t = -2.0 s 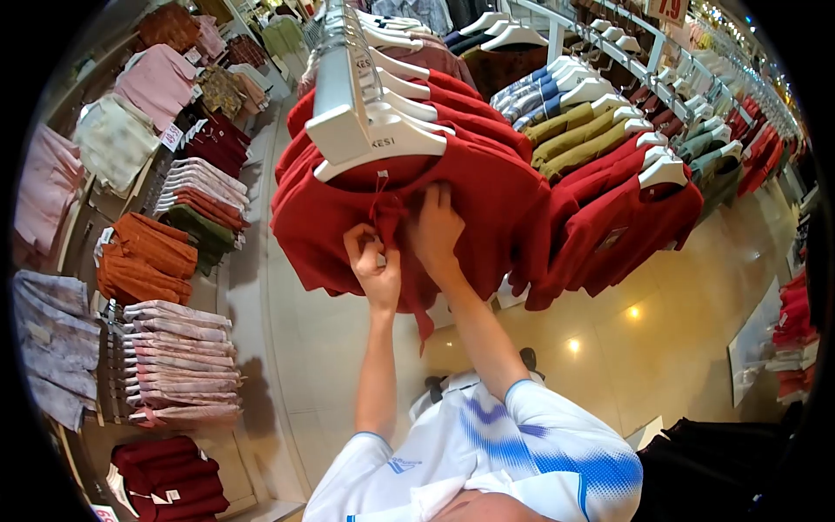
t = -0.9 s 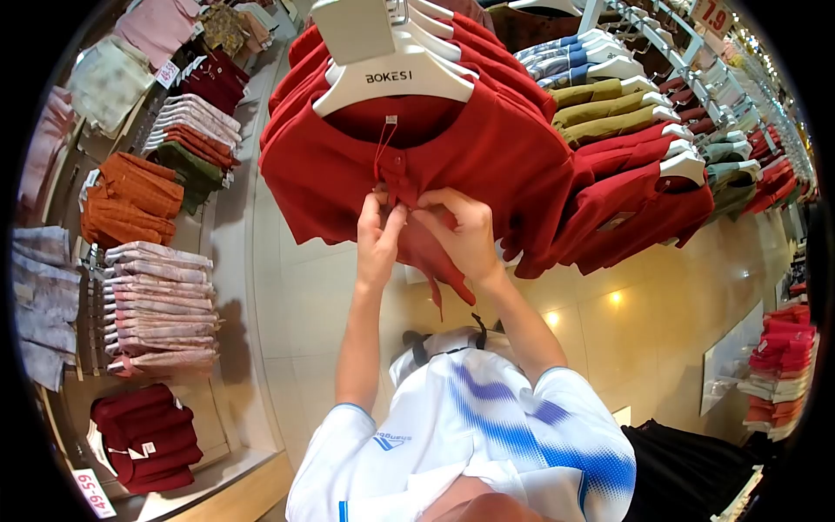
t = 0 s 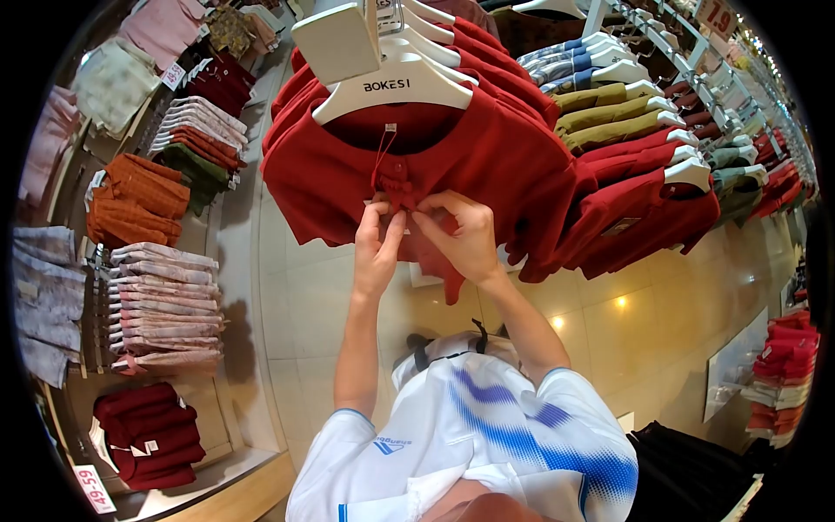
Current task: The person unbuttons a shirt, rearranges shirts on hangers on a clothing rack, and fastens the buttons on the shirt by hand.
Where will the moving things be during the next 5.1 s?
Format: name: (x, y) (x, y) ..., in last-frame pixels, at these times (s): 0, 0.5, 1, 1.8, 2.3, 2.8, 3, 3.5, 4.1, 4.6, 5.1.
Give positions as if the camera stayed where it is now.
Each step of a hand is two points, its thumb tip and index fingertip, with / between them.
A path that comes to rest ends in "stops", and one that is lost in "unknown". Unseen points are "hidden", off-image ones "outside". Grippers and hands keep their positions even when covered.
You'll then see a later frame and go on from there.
left hand: (403, 213)/(399, 214) (400, 216)/(394, 214) (397, 216)/(390, 210) (386, 218)/(385, 209) (377, 216)/(376, 211) (384, 216)/(375, 209) (386, 217)/(379, 210) (381, 216)/(379, 206) (393, 222)/(396, 205) (394, 224)/(398, 212) (397, 219)/(400, 202)
right hand: (421, 216)/(426, 207) (415, 214)/(422, 206) (410, 216)/(416, 208) (402, 212)/(387, 201) (393, 207)/(394, 201) (391, 210)/(392, 199) (396, 205)/(399, 197) (399, 201)/(399, 196) (407, 214)/(401, 211) (414, 215)/(405, 207) (416, 205)/(411, 198)

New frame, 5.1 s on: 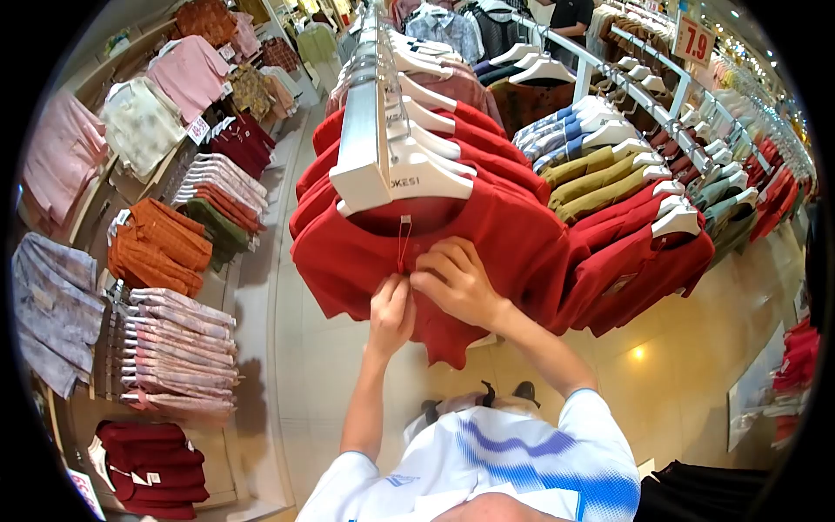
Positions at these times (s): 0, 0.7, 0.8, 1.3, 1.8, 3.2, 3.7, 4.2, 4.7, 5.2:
left hand: (410, 295)/(412, 280) (416, 295)/(411, 281) (418, 298)/(415, 286) (430, 311)/(430, 304) (427, 320)/(427, 315) (434, 324)/(428, 317) (431, 326)/(429, 318) (430, 320)/(427, 322) (432, 324)/(433, 319) (425, 324)/(427, 319)
right hand: (426, 283)/(421, 278) (422, 283)/(417, 279) (429, 276)/(423, 272) (437, 314)/(441, 299) (440, 318)/(441, 317) (444, 318)/(448, 308) (450, 320)/(452, 315) (447, 322)/(453, 317) (441, 330)/(450, 324) (433, 323)/(421, 309)

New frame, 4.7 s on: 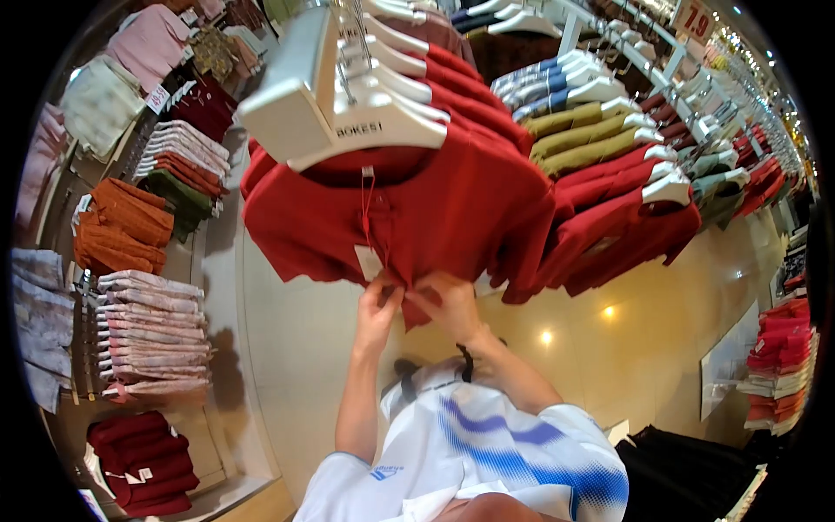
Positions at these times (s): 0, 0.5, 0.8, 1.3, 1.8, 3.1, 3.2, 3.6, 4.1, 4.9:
left hand: (401, 289)/(402, 283) (393, 289)/(394, 284) (386, 290)/(383, 283) (393, 287)/(387, 281) (394, 288)/(391, 284) (414, 294)/(414, 283) (414, 294)/(415, 286) (401, 292)/(401, 291) (399, 299)/(394, 302) (395, 307)/(393, 306)
right hand: (411, 295)/(420, 288) (401, 289)/(387, 274) (394, 289)/(399, 278) (398, 289)/(401, 280) (409, 287)/(406, 280) (411, 284)/(402, 276) (412, 286)/(409, 275) (409, 266)/(428, 240) (408, 260)/(422, 234) (462, 302)/(462, 297)

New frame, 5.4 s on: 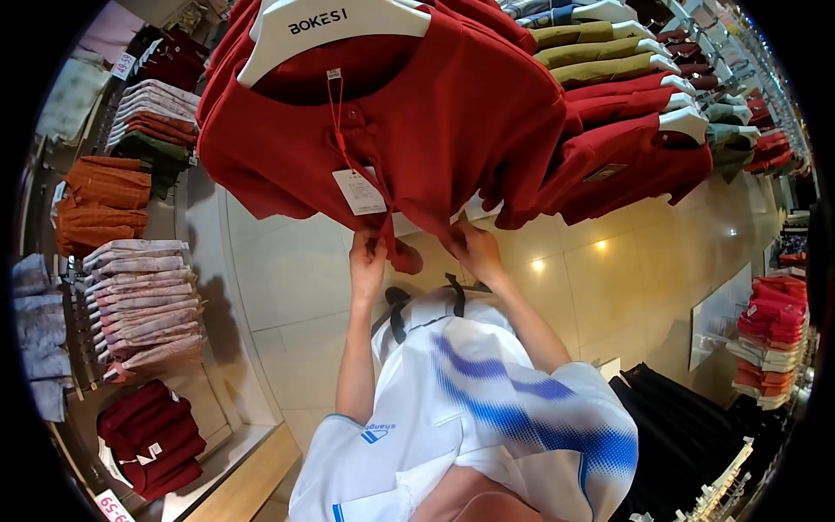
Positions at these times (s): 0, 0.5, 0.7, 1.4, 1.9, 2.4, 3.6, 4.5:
left hand: (381, 238)/(379, 233) (388, 238)/(385, 234) (386, 239)/(382, 236) (393, 235)/(384, 234) (422, 239)/(412, 234) (424, 221)/(417, 219) (400, 222)/(394, 221) (415, 231)/(408, 221)
right hand: (450, 238)/(454, 227) (400, 212)/(412, 185) (401, 199)/(407, 182) (444, 207)/(450, 196) (444, 214)/(445, 208) (432, 231)/(432, 219) (413, 226)/(417, 220) (418, 220)/(423, 213)

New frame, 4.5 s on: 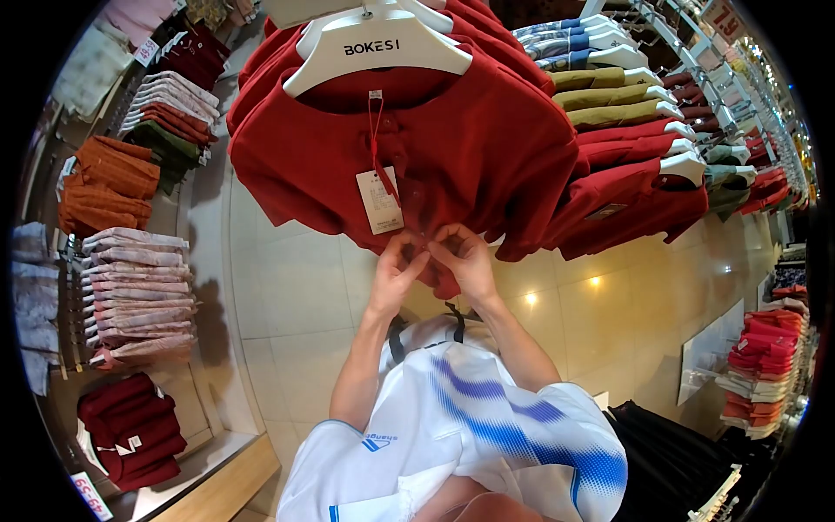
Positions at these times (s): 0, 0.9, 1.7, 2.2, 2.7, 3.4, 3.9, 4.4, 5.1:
left hand: (427, 255)/(421, 246) (409, 257)/(408, 244) (403, 257)/(400, 249) (409, 258)/(404, 247) (408, 259)/(404, 250) (399, 249)/(401, 241) (398, 260)/(407, 252) (393, 246)/(397, 242) (379, 235)/(388, 231)
right hand: (432, 245)/(437, 240) (420, 257)/(411, 237) (416, 251)/(417, 242) (422, 251)/(419, 243) (418, 253)/(419, 246) (414, 243)/(417, 238) (419, 264)/(406, 255) (413, 252)/(416, 226) (434, 247)/(436, 242)

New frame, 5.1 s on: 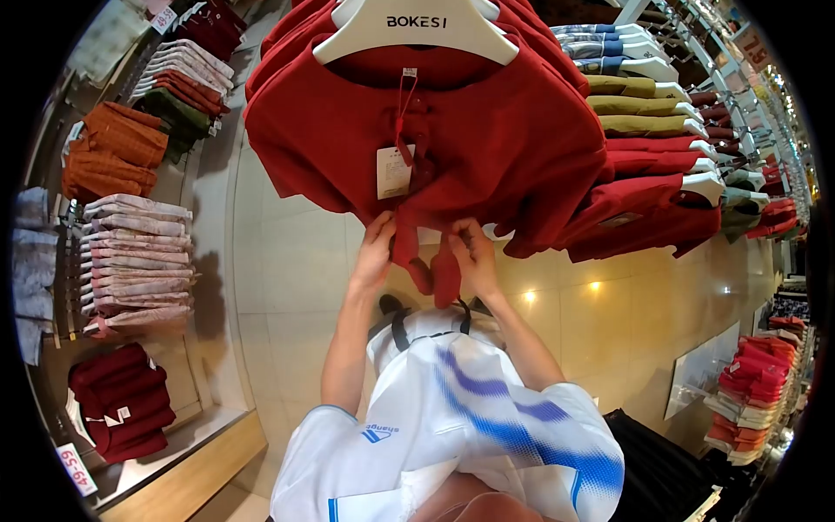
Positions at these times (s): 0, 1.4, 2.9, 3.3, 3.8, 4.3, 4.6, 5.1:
left hand: (394, 220)/(404, 216) (408, 256)/(406, 255) (435, 263)/(436, 263) (434, 263)/(435, 263) (436, 260)/(436, 257) (441, 266)/(438, 259) (438, 265)/(437, 255) (426, 265)/(432, 253)
right hand: (450, 237)/(451, 232) (480, 240)/(471, 235) (450, 267)/(451, 260) (448, 267)/(449, 260) (447, 263)/(449, 258) (447, 261)/(450, 258) (447, 259)/(452, 257) (440, 259)/(439, 249)

